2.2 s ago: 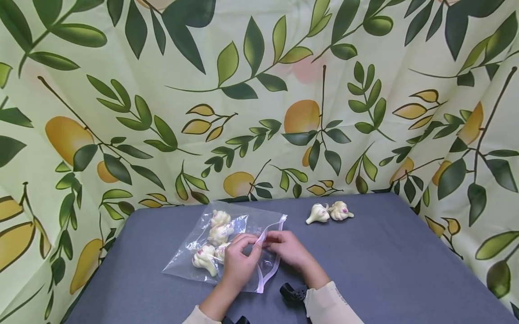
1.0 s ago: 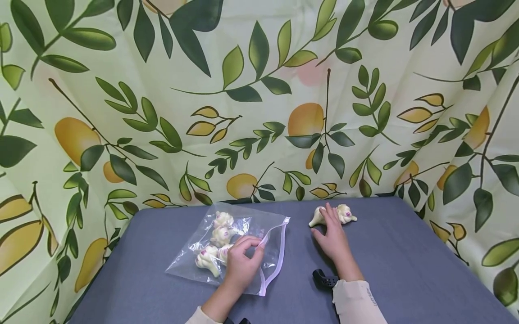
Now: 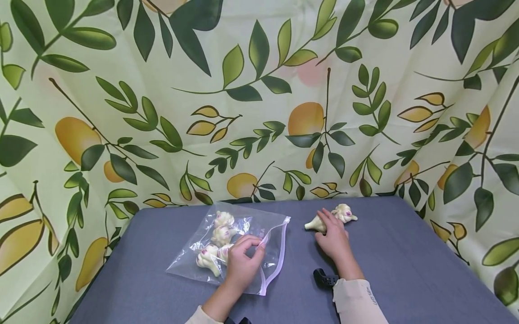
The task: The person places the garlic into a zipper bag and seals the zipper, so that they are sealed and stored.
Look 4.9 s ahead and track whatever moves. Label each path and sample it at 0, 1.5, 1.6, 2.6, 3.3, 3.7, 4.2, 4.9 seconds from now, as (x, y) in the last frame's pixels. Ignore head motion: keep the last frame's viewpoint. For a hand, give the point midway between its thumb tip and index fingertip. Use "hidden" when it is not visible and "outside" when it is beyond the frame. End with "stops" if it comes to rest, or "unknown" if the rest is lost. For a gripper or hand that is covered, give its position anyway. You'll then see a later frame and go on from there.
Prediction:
white garlic bulb with long stem: (318, 224) (317, 224) (317, 224) (300, 234) (272, 245) (268, 243) hidden hidden
right hand: (321, 224) (322, 225) (322, 226) (305, 238) (273, 251) (270, 245) (263, 253) (327, 218)

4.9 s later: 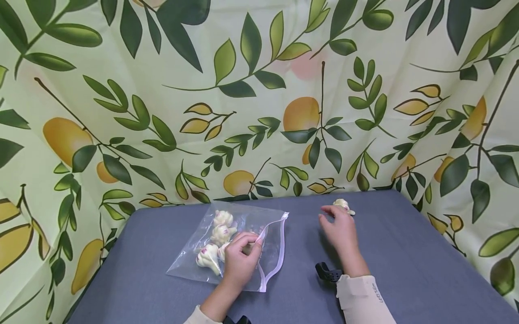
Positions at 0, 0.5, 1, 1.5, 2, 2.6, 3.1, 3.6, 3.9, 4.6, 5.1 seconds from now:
white garlic bulb with purple marks: (341, 208) (341, 208) (337, 210) (336, 213) (333, 226) (325, 225) (322, 220) (309, 220) (295, 231) (269, 239) (263, 237)
right hand: (324, 214) (345, 215) (342, 209) (336, 211) (331, 223) (330, 221) (324, 218) (311, 221) (295, 233) (272, 240) (270, 237)

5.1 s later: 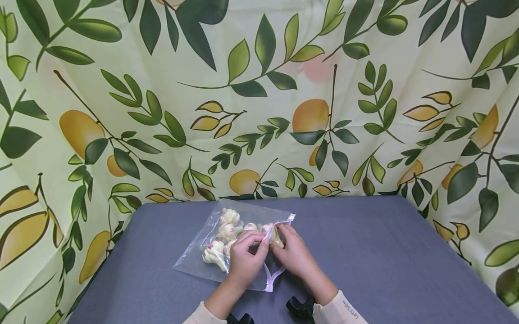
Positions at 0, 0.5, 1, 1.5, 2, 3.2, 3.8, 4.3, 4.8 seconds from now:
clear plastic zipper bag: (238, 244) (239, 245) (240, 247) (240, 247) (241, 249) (242, 254) stops
white garlic bulb with purple marks: (273, 235) (257, 234) (257, 234) (257, 234) (257, 234) (257, 234) (257, 234) (257, 234) hidden
left hand: (270, 243) (271, 244) (273, 247) (274, 248) (279, 254) (287, 274) (289, 283) (291, 282) (295, 238)
right hand: (275, 237) (270, 245) (266, 256) (292, 252) (299, 231) (295, 238) (294, 237) (294, 231) (296, 226)

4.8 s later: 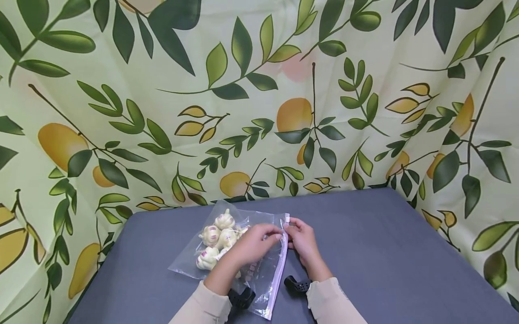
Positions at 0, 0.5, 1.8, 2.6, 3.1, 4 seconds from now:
left hand: (285, 237) (293, 214) (293, 217) (279, 202) (276, 199) unknown
right hand: (287, 225) (288, 224) (291, 223) (285, 233) (286, 250) unknown

